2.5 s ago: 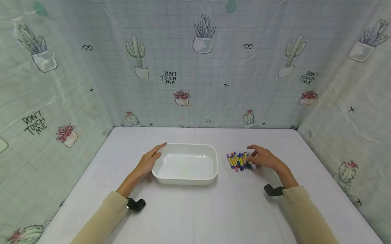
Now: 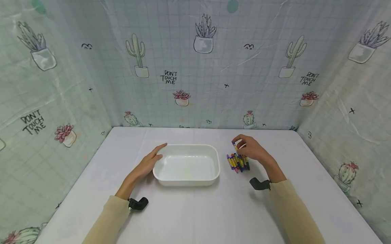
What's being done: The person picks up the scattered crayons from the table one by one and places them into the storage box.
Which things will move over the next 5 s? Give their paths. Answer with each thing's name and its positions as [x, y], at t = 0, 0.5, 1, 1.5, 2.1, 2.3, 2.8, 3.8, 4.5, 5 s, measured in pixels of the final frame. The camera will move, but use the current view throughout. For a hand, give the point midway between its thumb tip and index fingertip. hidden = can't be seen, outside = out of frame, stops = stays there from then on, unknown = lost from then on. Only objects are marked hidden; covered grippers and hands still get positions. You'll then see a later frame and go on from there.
blue-gray crayon with yellow wrapper: [237, 149] [222, 147] [206, 149] [195, 151] [184, 154] [181, 157] [176, 161] [176, 173] stops
right hand: [233, 147] [217, 145] [201, 147] [189, 149] [178, 154] [175, 156] [170, 162] [170, 173] stops

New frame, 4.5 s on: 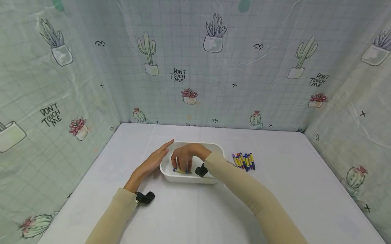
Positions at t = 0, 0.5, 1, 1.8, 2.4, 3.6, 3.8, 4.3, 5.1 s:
right hand: [178, 170] [179, 169] [187, 155] [219, 147] [243, 148] [251, 158] [251, 159] [251, 157] [251, 154]

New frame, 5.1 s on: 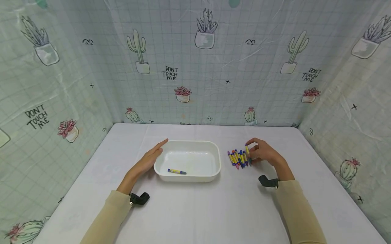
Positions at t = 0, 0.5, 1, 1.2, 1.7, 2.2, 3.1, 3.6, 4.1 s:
dark green crayon with yellow wrapper: [248, 154] [247, 152] [241, 151] [237, 148] [222, 143] [202, 146] [181, 161] [180, 166] [181, 168]
right hand: [246, 151] [244, 148] [238, 147] [234, 146] [218, 139] [197, 144] [175, 161] [174, 165] [174, 166]

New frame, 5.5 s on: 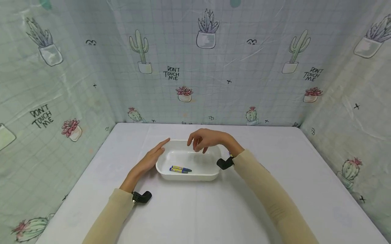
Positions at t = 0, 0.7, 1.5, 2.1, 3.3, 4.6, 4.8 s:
purple crayon with yellow wrapper: [246, 157] [246, 157] [246, 157] [247, 156] [247, 156] [242, 151] [241, 149]
right hand: [190, 149] [219, 143] [245, 152] [245, 154] [244, 154] [240, 148] [238, 147]

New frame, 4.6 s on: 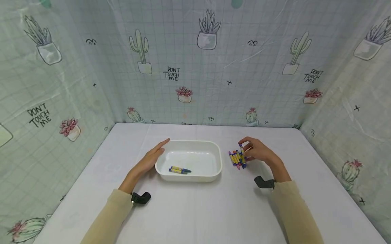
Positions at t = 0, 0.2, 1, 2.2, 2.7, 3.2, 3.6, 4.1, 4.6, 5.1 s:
purple crayon with yellow wrapper: [243, 152] [241, 150] [221, 141] [194, 154] [188, 161] [185, 163] [183, 164] stops
right hand: [240, 149] [238, 148] [216, 140] [188, 154] [184, 161] [180, 163] [178, 165] [179, 166] [180, 162] [188, 153]

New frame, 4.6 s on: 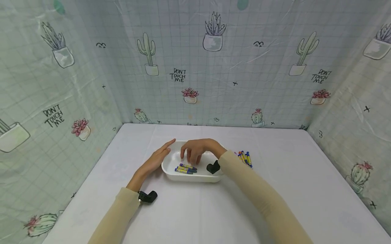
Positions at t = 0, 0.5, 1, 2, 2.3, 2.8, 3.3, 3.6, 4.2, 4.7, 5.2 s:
right hand: [185, 162] [193, 153] [210, 148] [246, 150] [248, 153] [248, 156] [248, 156] [248, 156] [249, 157] [250, 154] [249, 151]

